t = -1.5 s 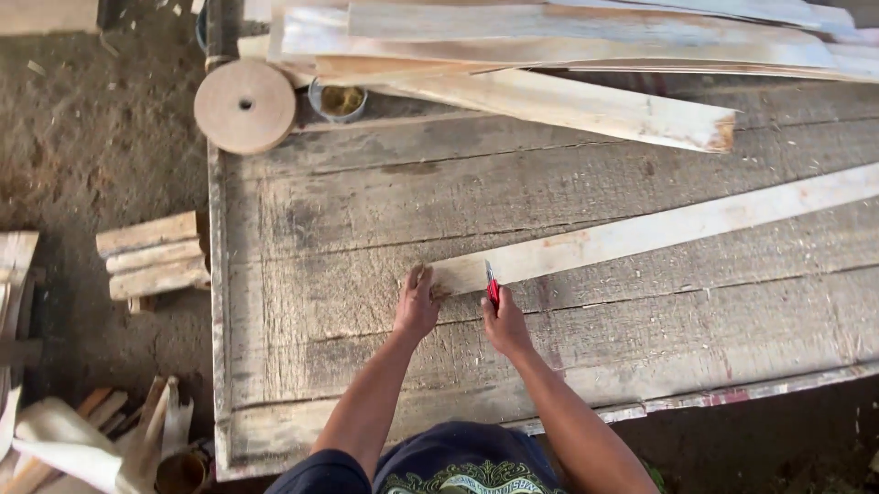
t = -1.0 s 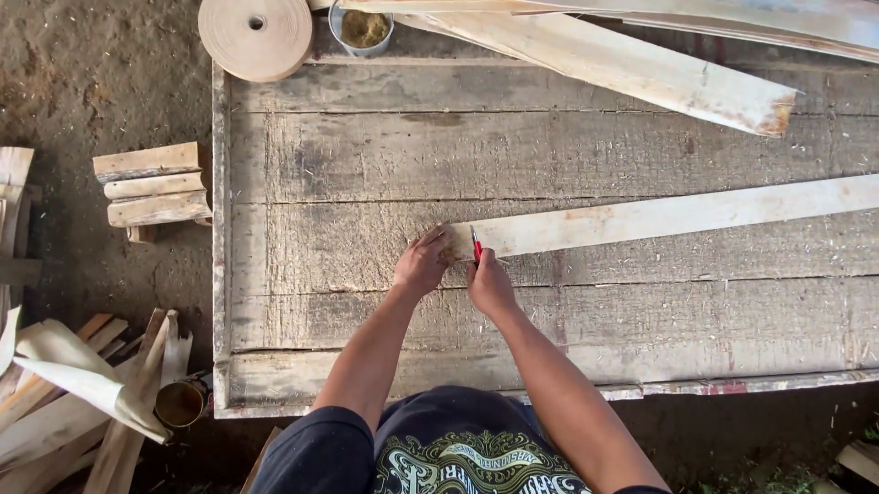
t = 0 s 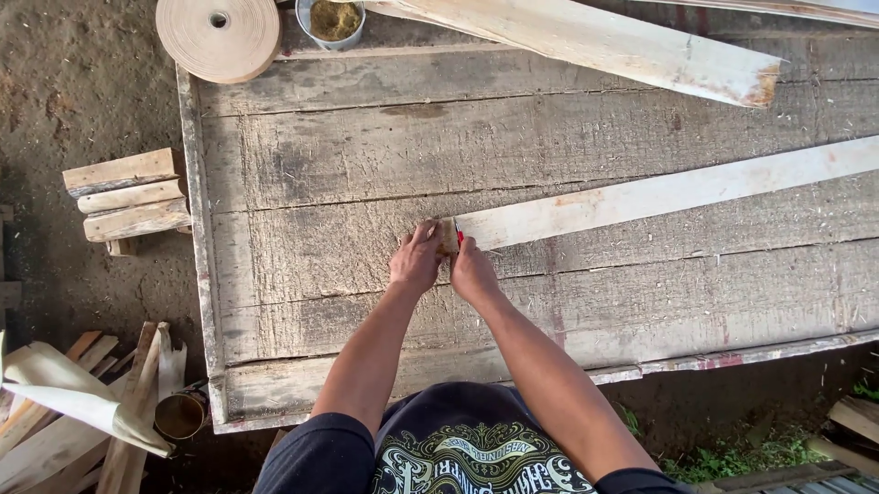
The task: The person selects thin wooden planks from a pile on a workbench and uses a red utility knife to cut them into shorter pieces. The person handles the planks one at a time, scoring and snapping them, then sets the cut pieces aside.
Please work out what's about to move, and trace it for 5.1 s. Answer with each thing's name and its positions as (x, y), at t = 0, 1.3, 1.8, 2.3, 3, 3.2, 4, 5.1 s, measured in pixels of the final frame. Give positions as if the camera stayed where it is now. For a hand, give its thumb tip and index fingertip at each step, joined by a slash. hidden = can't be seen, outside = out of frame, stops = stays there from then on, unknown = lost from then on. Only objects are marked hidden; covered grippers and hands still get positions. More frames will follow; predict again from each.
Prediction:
red utility knife: (460, 240) (464, 260) (471, 290) (461, 242) (459, 238) (459, 236) (461, 256) (461, 243)
right hand: (454, 260)/(462, 252) (455, 281)/(465, 281) (462, 304)/(469, 304) (453, 260)/(464, 256) (451, 259)/(461, 254) (452, 256)/(461, 252) (452, 278)/(460, 274) (454, 262)/(464, 257)

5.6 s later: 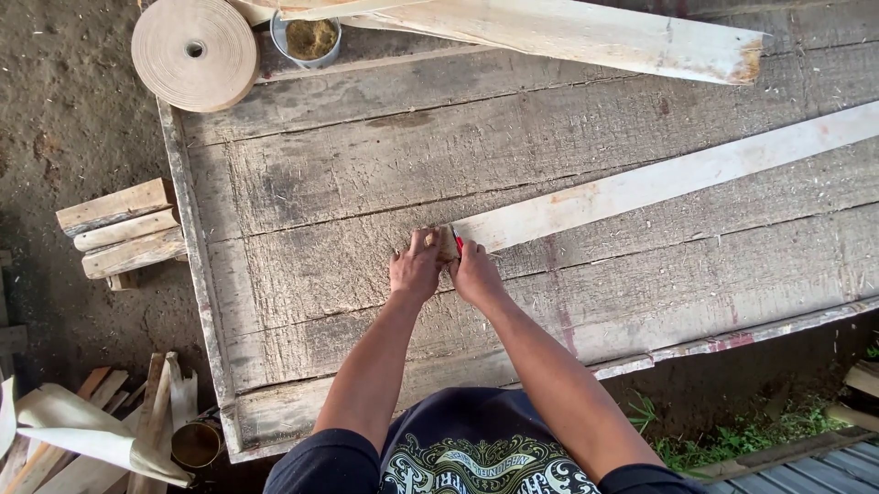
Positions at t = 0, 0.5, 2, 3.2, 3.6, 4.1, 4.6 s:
red utility knife: (459, 244) (459, 244) (501, 245) (451, 251) stops
long pale thin plank: (680, 174) (680, 174) (702, 169) (670, 167) stops
left hand: (441, 271)/(436, 239) (444, 270)/(438, 240) (442, 249)/(440, 245) (435, 252)/(431, 244) stops
right hand: (454, 265)/(463, 258) (451, 267)/(460, 262) (489, 249)/(499, 234) (443, 266)/(451, 267) stops

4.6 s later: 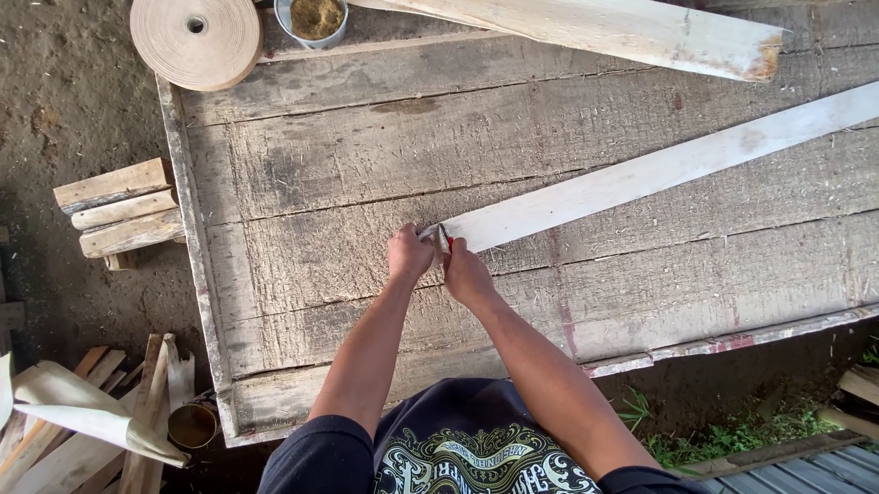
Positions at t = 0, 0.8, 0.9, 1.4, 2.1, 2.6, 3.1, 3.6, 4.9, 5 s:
red utility knife: (449, 244) (458, 275) (458, 275) (478, 282) (509, 243) (584, 181) (634, 61) (653, 8) (618, 202) (600, 216)
long pale thin plank: (680, 162) (688, 162) (688, 162) (688, 162) (688, 162) (688, 162) (688, 162) (688, 162) (669, 195) (661, 208)
small brownish wood offcut: (431, 240) (435, 245) (436, 243) (428, 240) (482, 238) (550, 180) (605, 46) outside stops
left hand: (435, 244)/(426, 239) (433, 240)/(425, 237) (431, 239)/(424, 237) (419, 237)/(416, 233) (465, 238)/(472, 224) (536, 182)/(531, 160) (548, 132)/(542, 122) (549, 126)/(546, 116) (523, 235)/(522, 236) (504, 250)/(505, 245)
right hand: (441, 258)/(449, 259) (448, 291)/(456, 291) (449, 289)/(456, 288) (458, 271)/(469, 268) (498, 221)/(502, 219) (563, 171)/(574, 163) (620, 37)/(635, 43) outside (620, 212)/(621, 211) (601, 225)/(603, 223)

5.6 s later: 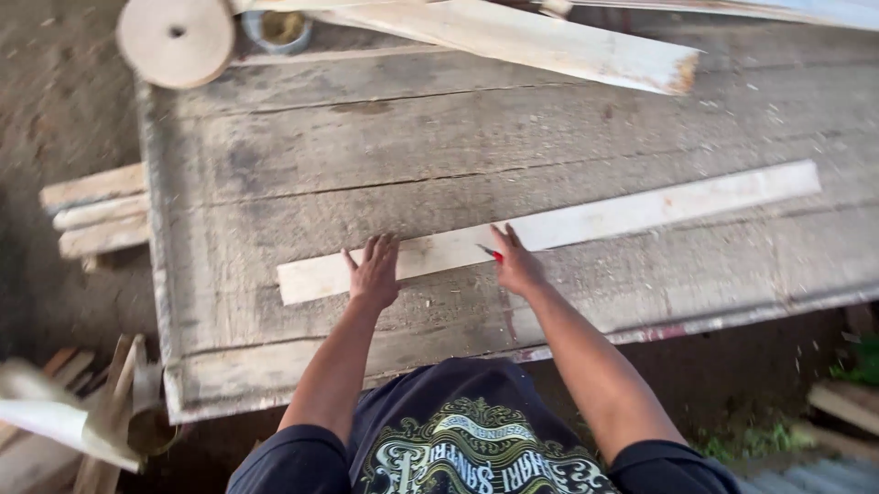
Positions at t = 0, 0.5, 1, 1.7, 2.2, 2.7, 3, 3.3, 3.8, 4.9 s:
red utility knife: (496, 255) (502, 273) (523, 272) (499, 292) (493, 279) (478, 297) (458, 319) (457, 324) (440, 321) (503, 335)
long pale thin plank: (556, 226) (551, 228) (563, 245) (547, 255) (537, 259) (533, 276) (523, 291) (516, 305) (501, 312) (465, 317)
left hand: (400, 285)/(396, 238) (395, 279)/(394, 248) (416, 293)/(417, 268) (409, 304)/(416, 267) (376, 310)/(383, 277) (359, 334)/(365, 300) (342, 359)/(343, 325) (343, 358)/(337, 331) (327, 360)/(320, 333) (361, 360)/(359, 330)
right hand: (497, 265)/(492, 226) (490, 278)/(507, 245) (506, 262)/(523, 272) (490, 307)/(496, 263) (488, 295)/(485, 254) (475, 321)/(463, 278) (458, 343)/(443, 303) (452, 335)/(442, 312) (435, 331)/(434, 317) (494, 342)/(504, 316)

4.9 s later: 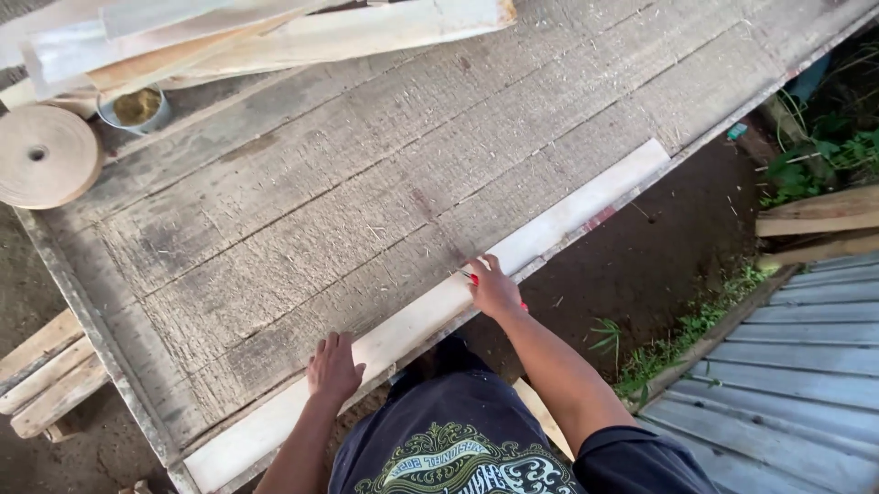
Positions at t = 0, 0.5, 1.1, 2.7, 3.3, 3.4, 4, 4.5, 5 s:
red utility knife: (475, 280) (508, 228) (545, 164) (552, 140) (486, 40) (479, 29) (466, 0) outside (447, 5)
wide plank with ragged brown end: (330, 34) (330, 34) (330, 34) (330, 34) (330, 34) (330, 34) (330, 34) (330, 34) (366, 39)
left hand: (364, 366)/(350, 342) (388, 328)/(374, 313) (475, 234)/(458, 205) (457, 193)/(437, 171) (428, 100)/(400, 83) (424, 89)/(393, 68) (413, 67)/(383, 48) (386, 40)/(365, 39) (383, 53)/(370, 56)
right hand: (470, 289)/(468, 264) (494, 233)/(503, 235) (534, 164)/(525, 152) (539, 138)/(544, 136) (477, 43)/(479, 33) (470, 36)/(472, 17) (453, 11)/outside outside (450, 32)/(430, 3)

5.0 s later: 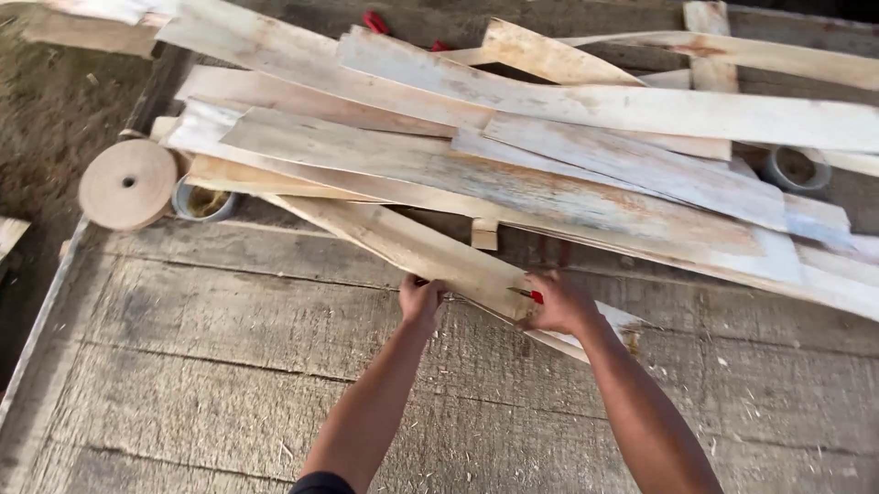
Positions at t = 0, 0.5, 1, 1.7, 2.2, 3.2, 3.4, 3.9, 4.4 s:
red utility knife: (537, 296) (651, 315) (705, 292) (695, 295) (748, 402) outside outside outside outside
bunch of grey-stained thin planks: (488, 185) (488, 185) (500, 170) (463, 176) (315, 163) (315, 163) (315, 163) (315, 163) hidden
thin white plank with brown stain: hidden outside outside (863, 318) outside outside outside outside outside
left hand: (443, 285)/(432, 276) (536, 287)/(536, 292) (547, 197)/(544, 195) (537, 216)/(532, 222) (537, 271)/(518, 265) (282, 460)/(287, 467) (245, 489)/(281, 471) (280, 482)/(285, 457) (283, 485)/(305, 461)
right hand: (513, 328)/(526, 277) (656, 284)/(655, 286) (713, 269)/(712, 271) (705, 279)/(695, 277) (763, 388)/(753, 384) outside outside outside outside

